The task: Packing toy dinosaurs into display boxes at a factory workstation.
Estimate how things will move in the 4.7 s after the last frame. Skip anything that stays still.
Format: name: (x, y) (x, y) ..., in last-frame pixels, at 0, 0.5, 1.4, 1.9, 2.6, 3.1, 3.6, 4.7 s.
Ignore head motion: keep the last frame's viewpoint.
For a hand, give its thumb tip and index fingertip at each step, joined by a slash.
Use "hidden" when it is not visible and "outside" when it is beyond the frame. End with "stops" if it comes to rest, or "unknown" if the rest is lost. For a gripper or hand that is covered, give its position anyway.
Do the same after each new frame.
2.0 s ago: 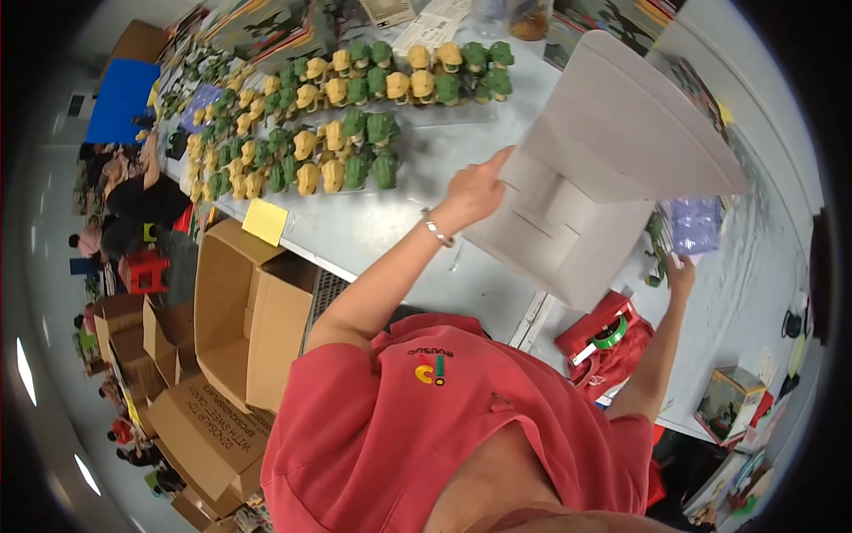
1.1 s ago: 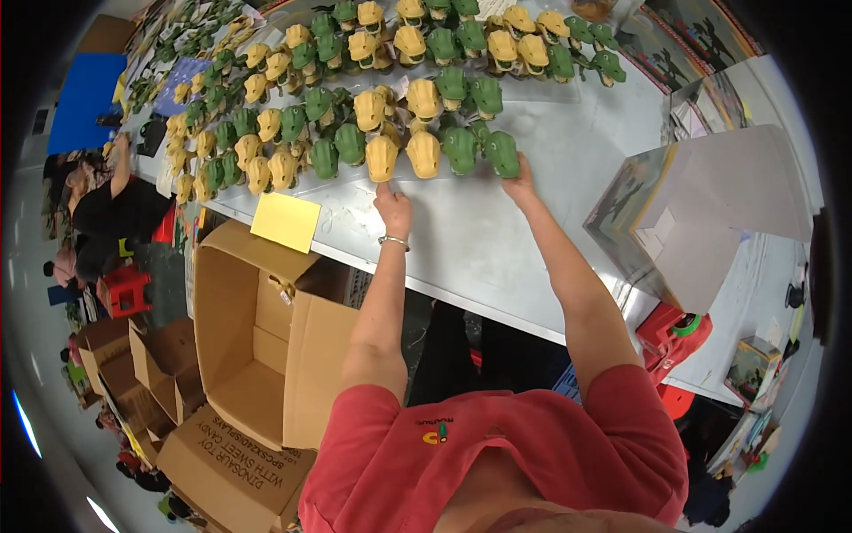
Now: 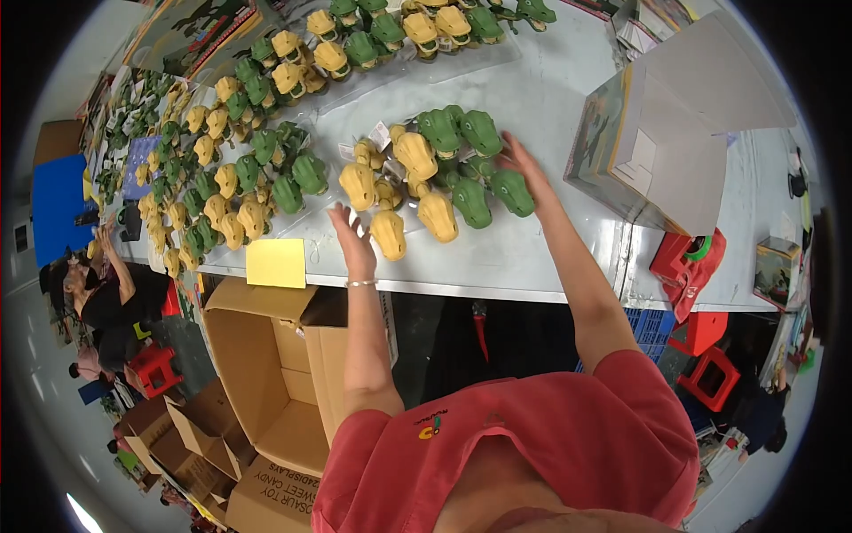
bunch of eight yellow and green toy dinosaurs: (433, 177) (432, 180) (615, 176) (751, 167) (755, 177) (735, 167) (719, 164) (720, 132)
left hand: (336, 211)/(347, 202) (347, 165)/(364, 159) (481, 66)/(510, 80) (734, 56)/(712, 71) (734, 73)/(725, 94) (709, 71)/(710, 95) (669, 62)/(677, 84) (659, 47)/(675, 73)
right hand: (516, 143)/(500, 137) (482, 119)/(453, 128) (721, 144)/(655, 102) (783, 170)/(757, 137) (784, 183)/(762, 146) (763, 171)/(738, 142) (754, 158)/(724, 130) (740, 122)/(719, 105)

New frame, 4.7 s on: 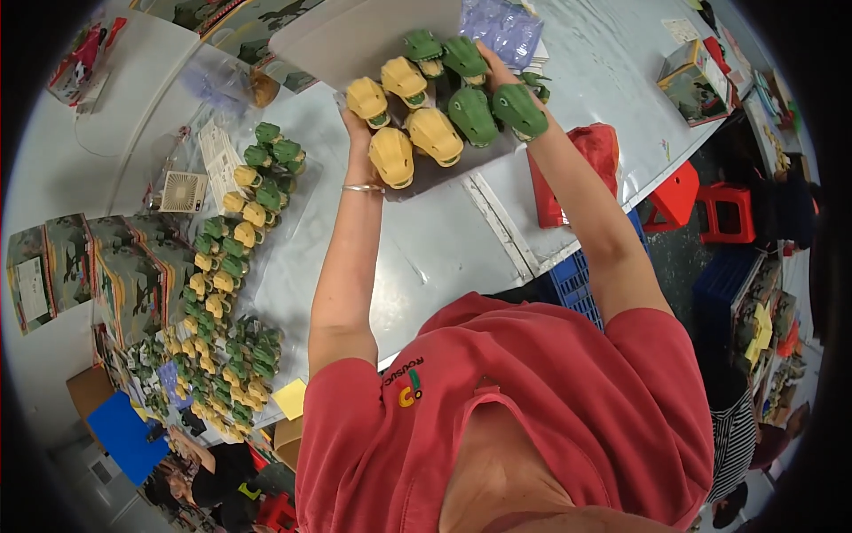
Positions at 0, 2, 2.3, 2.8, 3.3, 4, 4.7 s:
bunch of eight yellow and green toy dinosaurs: (442, 107) (443, 242) (438, 227) (421, 198) (406, 217) (437, 264) (441, 264)
left hand: (345, 104)/(386, 93) (324, 228)/(366, 212) (330, 217)/(372, 202) (359, 210)/(369, 198) (334, 207)/(355, 193) (321, 249)/(363, 229) (311, 231)/(354, 213)
right hand: (470, 53)/(451, 56) (489, 167)/(456, 174) (472, 166)/(446, 178) (466, 149)/(437, 151) (454, 167)/(434, 155) (488, 207)/(458, 205) (485, 216)/(467, 190)

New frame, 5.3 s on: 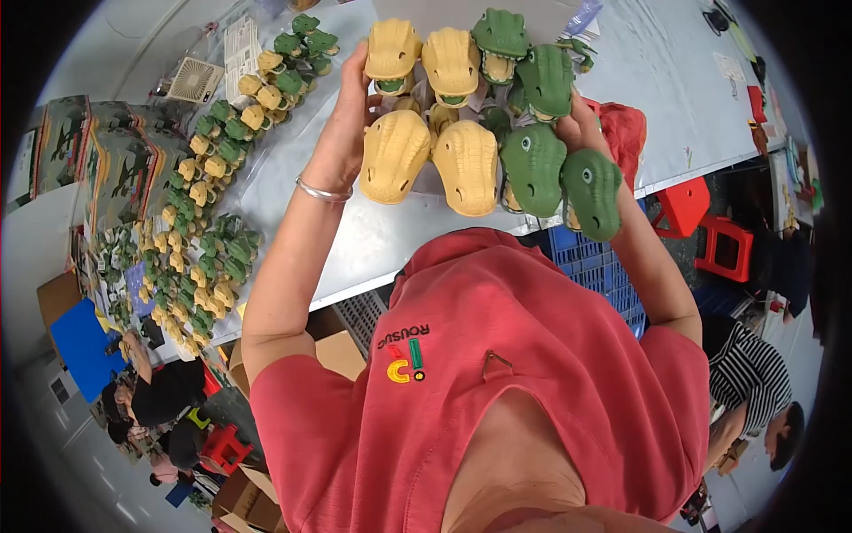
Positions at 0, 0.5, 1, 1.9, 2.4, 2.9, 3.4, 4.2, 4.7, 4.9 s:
bunch of eight yellow and green toy dinosaurs: (482, 123) (438, 75) (413, 44) (449, 44) (484, 40) (486, 46) (491, 51) (469, 57) (460, 85) (462, 93)
left hand: (358, 45)/(393, 46) (331, 3)/(367, 2) outside outside outside outside outside (351, 5)/(377, 8) (346, 46)/(389, 70) (353, 55)/(403, 68)
right hand: (571, 80)/(529, 84) (532, 51)/(493, 44) (504, 23)/(464, 21) (532, 27)/(496, 19) (568, 37)/(538, 17) (566, 33)/(530, 23) (571, 34)/(531, 29) (541, 40)/(505, 30) (526, 55)/(491, 46) (525, 61)/(491, 53)

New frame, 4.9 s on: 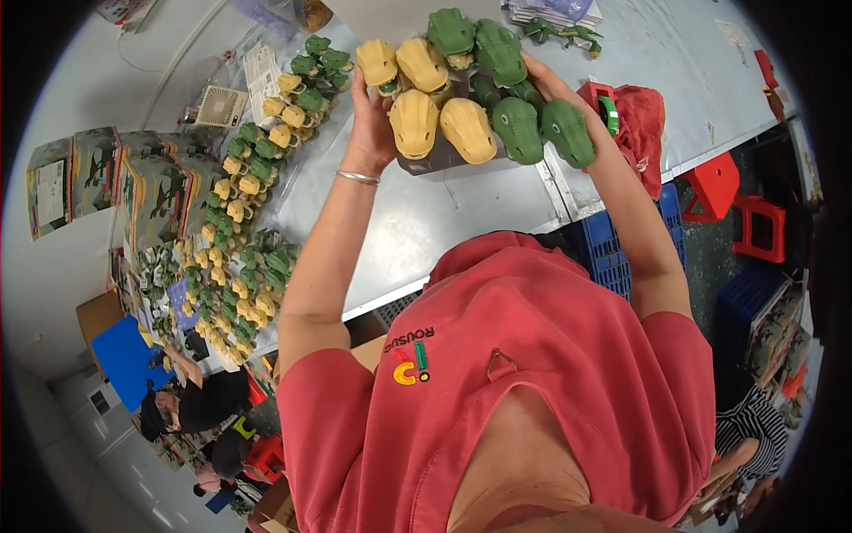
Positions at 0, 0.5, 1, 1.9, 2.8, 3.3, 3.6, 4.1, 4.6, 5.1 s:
dinosaur-print cardboard display box: (450, 109) (450, 109) (450, 109) (450, 109) (450, 109) (450, 109) (450, 109) (450, 109) (447, 132) (442, 118)
bunch of eight yellow and green toy dinosaurs: (469, 93) (456, 105) (447, 94) (434, 119) (439, 119) (446, 140) stops
left hand: (359, 71)/(411, 77) (363, 88)/(397, 81) (390, 82)/(402, 79) (438, 171)/(412, 105) (469, 148)/(485, 105) (477, 184)/(500, 145) (444, 123)/(437, 90) (423, 107)/(401, 72) (404, 126)/(397, 97) (393, 79)/(386, 64)
right hand: (522, 53)/(490, 51) (501, 69)/(482, 65) (484, 63)/(469, 70) (451, 153)/(436, 119) (520, 160)/(491, 112) (537, 138)/(511, 124) (488, 149)/(465, 109) (482, 144)/(482, 85) (489, 106)/(491, 86) (497, 75)/(496, 51)

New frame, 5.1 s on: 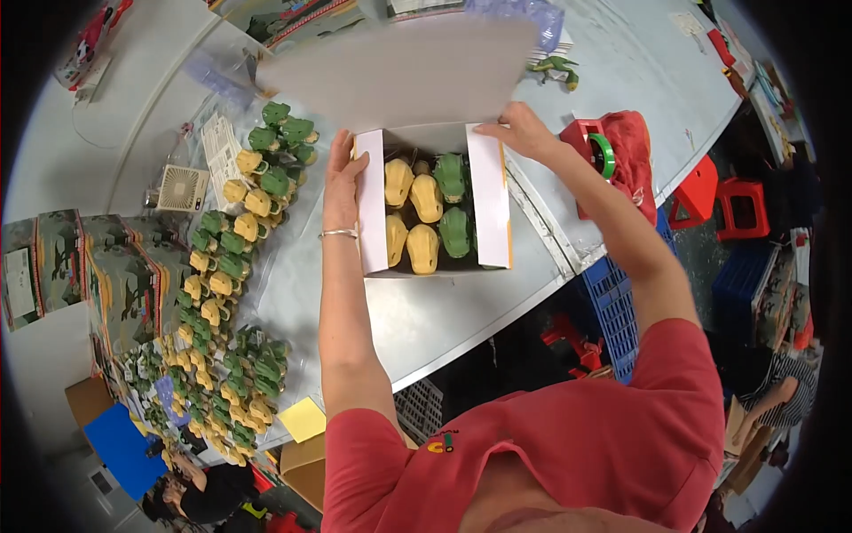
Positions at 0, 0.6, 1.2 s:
dinosaur-print cardboard display box: (433, 197) (433, 216) (433, 237)
left hand: (365, 151)/(354, 133) (379, 256)/(364, 218) (386, 276)/(364, 229)
right hand: (483, 131)/(477, 102) (517, 188)/(480, 170) (499, 274)/(489, 226)

